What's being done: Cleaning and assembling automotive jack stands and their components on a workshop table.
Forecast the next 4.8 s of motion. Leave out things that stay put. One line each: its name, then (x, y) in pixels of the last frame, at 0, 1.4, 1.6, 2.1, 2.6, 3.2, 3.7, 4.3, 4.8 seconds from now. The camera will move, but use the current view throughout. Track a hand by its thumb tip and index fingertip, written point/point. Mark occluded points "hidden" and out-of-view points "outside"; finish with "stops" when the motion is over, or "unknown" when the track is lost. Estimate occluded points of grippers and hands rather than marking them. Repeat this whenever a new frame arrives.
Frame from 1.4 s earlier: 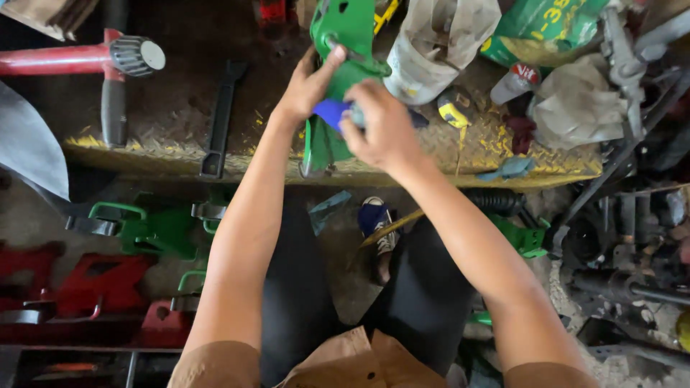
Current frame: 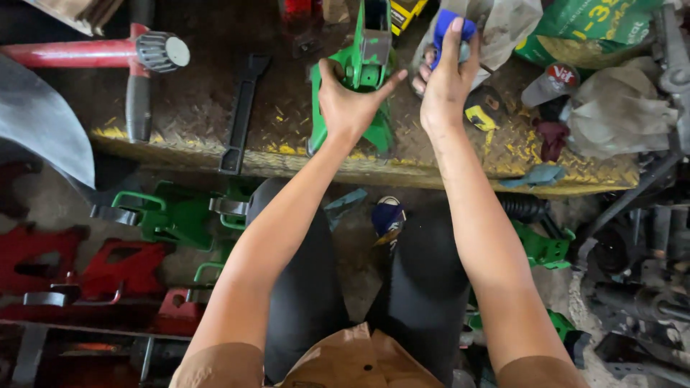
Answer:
blue and grey cleaning rag: (451, 38) (394, 61) (434, 46) (416, 72) (407, 127) (405, 140) (402, 153) (368, 127) (365, 131)
metal locking pin on a chain: hidden hidden hidden hidden hidden hidden (364, 161) (343, 158) hidden
left hand: (402, 78)/(341, 67) (372, 105)/(336, 75) (388, 110)/(357, 113) (399, 113)/(391, 105) (376, 131)/(386, 114) (374, 123)/(381, 120) (392, 171)/(388, 164) (350, 147)/(351, 149) (354, 144)/(363, 129)
right hand: (459, 27)/(452, 31) (390, 90)/(394, 71) (426, 68)/(440, 46) (418, 82)/(426, 65) (407, 140)/(405, 127) (442, 114)/(442, 105) (398, 168)/(393, 159) (371, 115)/(358, 126) (373, 168)/(363, 125)

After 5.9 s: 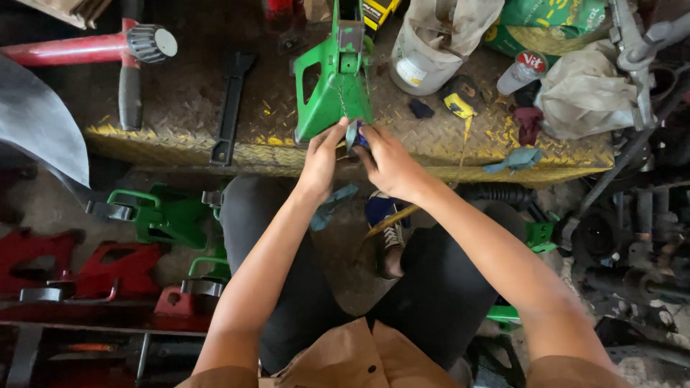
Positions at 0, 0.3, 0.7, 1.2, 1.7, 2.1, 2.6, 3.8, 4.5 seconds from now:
blue and grey cleaning rag: (355, 136) (388, 115) (394, 136) (394, 168) (385, 166) (376, 190) (382, 181) (379, 122) (356, 84)
metal locking pin on a chain: (344, 124) (359, 150) (376, 183) (371, 170) (368, 167) (360, 160) (350, 169) (312, 126) (285, 124)
left hand: (346, 121)/(361, 119) (352, 131)/(369, 129) (392, 204)/(397, 197) (388, 193)/(379, 197) (378, 166)/(387, 160) (374, 169)/(375, 171) (350, 142)/(347, 155) (305, 119)/(317, 134) (274, 113)/(290, 128)
right hand: (358, 150)/(359, 124) (383, 132)/(386, 115) (389, 143)/(394, 128) (392, 177)/(394, 167) (376, 199)/(383, 168) (372, 202)/(380, 194) (377, 201)/(381, 193) (370, 128)/(385, 97) (349, 92)/(344, 89)

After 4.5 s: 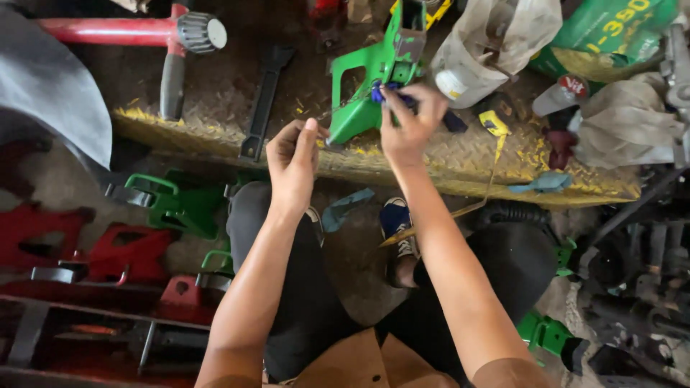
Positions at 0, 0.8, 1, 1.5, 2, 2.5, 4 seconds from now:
blue and grey cleaning rag: (390, 96) (392, 118) (393, 133) (402, 128) (397, 116) (347, 130) hidden
metal locking pin on a chain: (320, 135) (315, 128) (317, 134) (320, 133) (322, 128) (325, 129) (334, 122)
left hand: (311, 122)/(324, 138) (307, 121)/(320, 139) (309, 121)/(321, 140) (310, 123)/(322, 140) (315, 122)/(325, 139) (317, 123)/(327, 140) (336, 127)/(341, 143)
right hand: (381, 103)/(378, 101) (388, 127)/(390, 114) (391, 144)/(392, 129) (398, 140)/(413, 122) (393, 128)/(408, 115) (356, 138)/(349, 127) (350, 51)/(361, 31)

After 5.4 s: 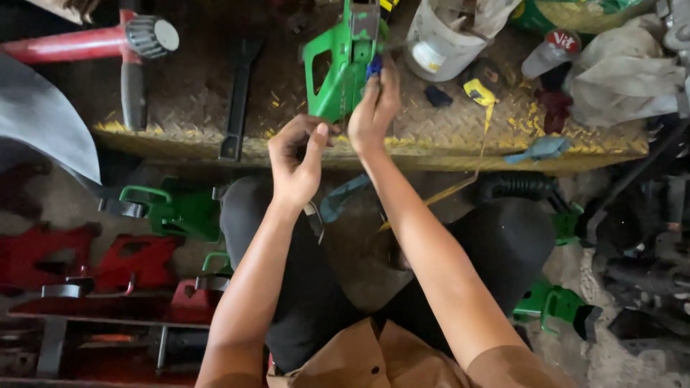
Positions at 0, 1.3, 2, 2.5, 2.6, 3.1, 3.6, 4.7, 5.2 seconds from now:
blue and grey cleaning rag: (374, 68) (379, 74) (392, 42) outside outside (357, 40) (355, 13) (399, 28) (334, 80)
metal locking pin on a chain: (336, 127) (337, 123) (332, 117) (332, 122) (331, 123) (319, 126) (323, 130) (352, 149) (336, 139)
left hand: (323, 125)/(326, 143) (329, 118)/(332, 137) (323, 110)/(327, 127) (327, 101)/(326, 123) (327, 103)/(324, 121) (317, 106)/(318, 122) (319, 110)/(319, 128) (368, 152)/(340, 135) (339, 105)/(348, 92)
right hand: (374, 80)/(379, 54) (384, 80)/(386, 76) (380, 45)/(388, 44) (416, 8)/outside (367, 13)/outside (351, 53)/(353, 41) (357, 27)/(354, 11) outside (343, 80)/(323, 41)

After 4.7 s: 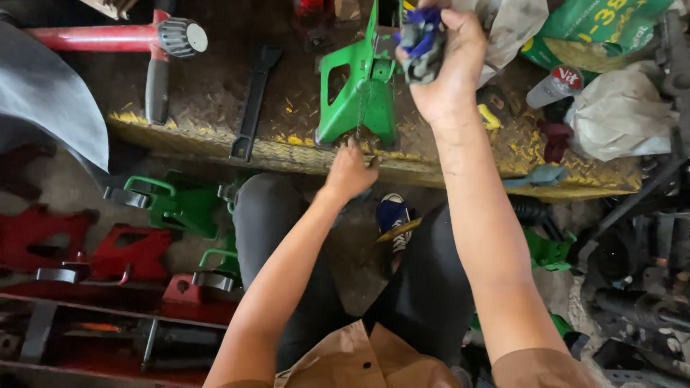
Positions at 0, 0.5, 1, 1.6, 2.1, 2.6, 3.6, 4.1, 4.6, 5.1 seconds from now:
green jack stand base: (361, 82) (361, 82) (362, 73) (364, 77) (358, 77) (360, 77) (362, 76) (363, 71) (365, 71) (362, 66)
blue and grey cleaning rag: (422, 43) (359, 84) (358, 21) (352, 37) (349, 30) (345, 43) (340, 56) (337, 61) (345, 68) (339, 87)
metal locking pin on a chain: (362, 153) (351, 145) (339, 136) stops
left hand: (377, 158)/(352, 139) (360, 108)/(369, 97) (354, 28)/(356, 1) (353, 35)/(354, 21) (351, 27)/(350, 19) (345, 44)/(350, 26) (339, 61)/(360, 28) (340, 70)/(344, 38) (350, 69)/(350, 49) (339, 87)/(351, 67)
right hand: (451, 10)/(430, 8) (371, 83)/(355, 48) (402, 17)/outside (404, 27)/(390, 15) (400, 26)/(393, 10) (402, 28)/(385, 15) (401, 31)/(393, 11) (398, 29)/(394, 7) (398, 28)/(393, 5) (398, 25)/(388, 4)

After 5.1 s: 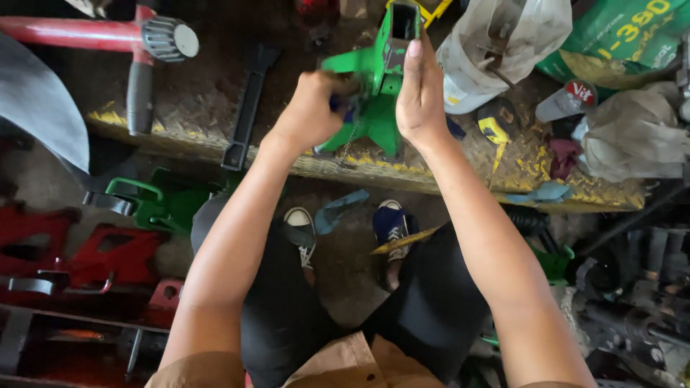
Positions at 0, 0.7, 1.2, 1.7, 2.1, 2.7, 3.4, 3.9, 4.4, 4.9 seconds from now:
green jack stand base: (372, 86) (365, 100) (369, 94) (378, 92) (369, 84) (373, 86) (378, 75) (377, 72) (371, 74) (383, 93)
blue and grey cleaning rag: (345, 105) (328, 145) (327, 126) (367, 40) (359, 45) (378, 21) outside outside (428, 4) (444, 22)
left hand: (345, 104)/(359, 83) (323, 141)/(320, 124) (323, 122)/(323, 110) (356, 55)/(364, 35) (347, 44)/(349, 35) (376, 27)/(378, 15) outside outside outside (423, 3)/outside
right hand: (417, 48)/(406, 19) (402, 50)/(390, 31) (410, 42)/(398, 19) (424, 46)/(411, 20) (415, 46)/(408, 17) (438, 45)/(425, 17) (427, 41)/(439, 11) (425, 49)/(427, 23) (436, 38)/(445, 15) (437, 50)/(448, 14)

